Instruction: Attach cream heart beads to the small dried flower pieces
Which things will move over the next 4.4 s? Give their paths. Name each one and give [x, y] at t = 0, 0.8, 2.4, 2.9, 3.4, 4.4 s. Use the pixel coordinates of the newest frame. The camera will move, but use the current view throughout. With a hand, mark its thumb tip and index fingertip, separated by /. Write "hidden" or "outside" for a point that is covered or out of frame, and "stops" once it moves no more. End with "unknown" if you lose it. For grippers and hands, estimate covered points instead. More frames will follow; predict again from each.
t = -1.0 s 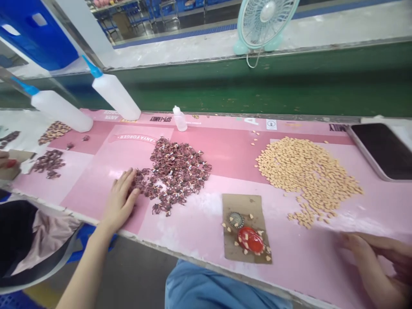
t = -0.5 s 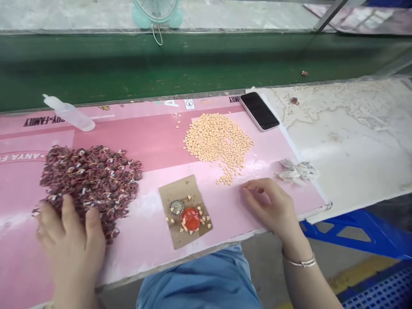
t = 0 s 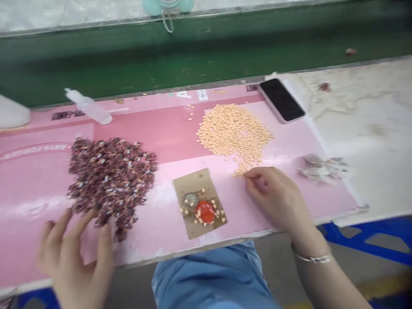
small purple dried flower piece: hidden hidden hidden [184, 254] [189, 257] [161, 85]
cream heart bead: hidden [197, 269] [212, 217] [206, 247] [194, 255] hidden
left hand: [107, 227]/[92, 214] [187, 268]/[195, 269] unknown
right hand: [252, 179]/[247, 180] [210, 263]/[200, 288] [218, 215]/[208, 221] [209, 233]/[201, 253] [191, 251]/[181, 255] [303, 187]/[311, 176]

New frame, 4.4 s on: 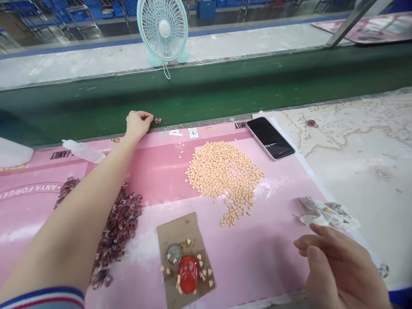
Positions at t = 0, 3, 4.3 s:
cream heart bead: hidden [240, 244] outside
left hand: [159, 113]/[153, 110] outside/[128, 303] outside
right hand: [302, 244]/[309, 231] [249, 241]/[247, 256] [196, 303]/outside

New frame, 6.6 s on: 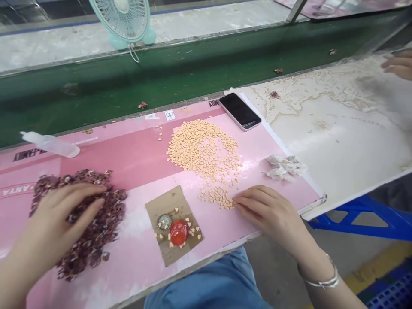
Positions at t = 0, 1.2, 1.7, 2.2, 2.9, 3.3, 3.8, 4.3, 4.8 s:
small purple dried flower piece: hidden hidden hidden hidden hidden hidden [149, 262] [155, 267] [142, 270]
cream heart bead: hidden [210, 215] [187, 246] [160, 270] [165, 276] [174, 264] [181, 239] [176, 245] [170, 257]
left hand: [103, 194]/[100, 186] [123, 213]/[126, 204] [128, 240]/[139, 230] [150, 264]/[159, 274] [150, 276]/[160, 281] [152, 275]/[164, 268] [142, 266]/[145, 263] [145, 271]/[148, 266] [139, 271]/[134, 253]
right hand: [236, 201]/[232, 202] [213, 210]/[210, 219] [189, 238]/[186, 250] [166, 261]/[155, 270] [172, 261]/[164, 280] [183, 250]/[171, 268] [188, 235]/[181, 244] [184, 235]/[176, 249] [175, 247]/[169, 260]

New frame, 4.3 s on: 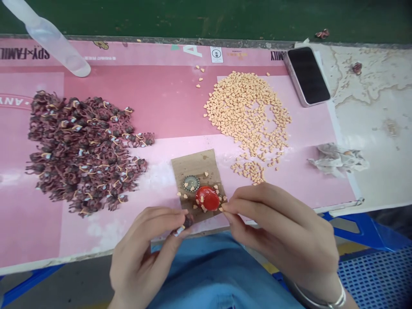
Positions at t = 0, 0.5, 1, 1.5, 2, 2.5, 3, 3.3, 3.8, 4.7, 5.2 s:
small purple dried flower piece: [185, 223] [186, 225] [193, 232] [196, 229] [198, 223] [192, 212] [189, 187] [184, 180] [197, 180] [173, 53] [163, 15]
cream heart bead: [221, 209] [217, 220] [201, 235] [212, 231] [207, 225] [198, 211] [172, 188] [178, 179] [174, 181] hidden hidden
left hand: [170, 224]/[182, 222] [181, 226]/[176, 206] [189, 232]/[185, 222] [189, 233]/[192, 227] [189, 231]/[198, 241] [183, 226]/[193, 230] [168, 191]/[157, 188] [175, 180]/[164, 179] [171, 184]/[161, 181] [169, 79]/[157, 70] [161, 17]/[151, 6]
right hand: [232, 201]/[223, 213] [222, 211]/[218, 223] [208, 223]/[200, 235] [218, 217]/[212, 236] [214, 212]/[209, 228] [218, 226]/[198, 219] [230, 165]/[204, 153] [237, 168]/[205, 156] [240, 169]/[216, 155] [294, 158]/[290, 137] [303, 153]/[302, 150]

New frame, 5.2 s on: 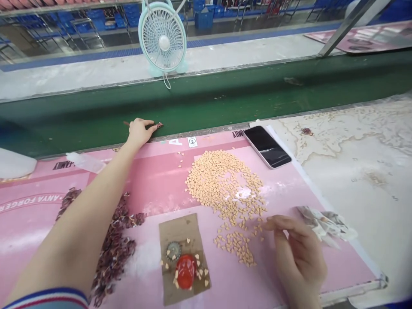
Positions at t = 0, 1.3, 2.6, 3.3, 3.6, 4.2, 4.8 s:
small purple dried flower piece: [158, 125] [218, 146] stops
cream heart bead: hidden hidden hidden [191, 281] [191, 285] outside outside
right hand: [276, 226]/[271, 225] [258, 259]/[254, 266] [250, 253]/[253, 275] [194, 283]/[198, 288] [196, 291]/[200, 303] outside outside

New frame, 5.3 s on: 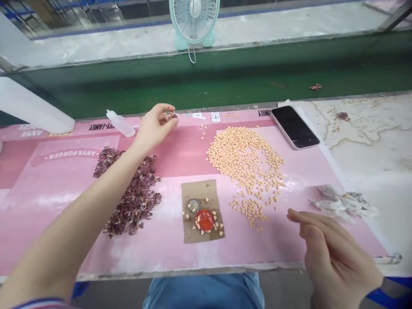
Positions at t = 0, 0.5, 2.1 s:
small purple dried flower piece: [173, 116] [176, 107] [176, 107]
left hand: [173, 122]/[170, 112] [174, 110]/[169, 104] unknown
right hand: [264, 244]/[264, 227] [322, 244]/[308, 239] [267, 228]/[258, 223]

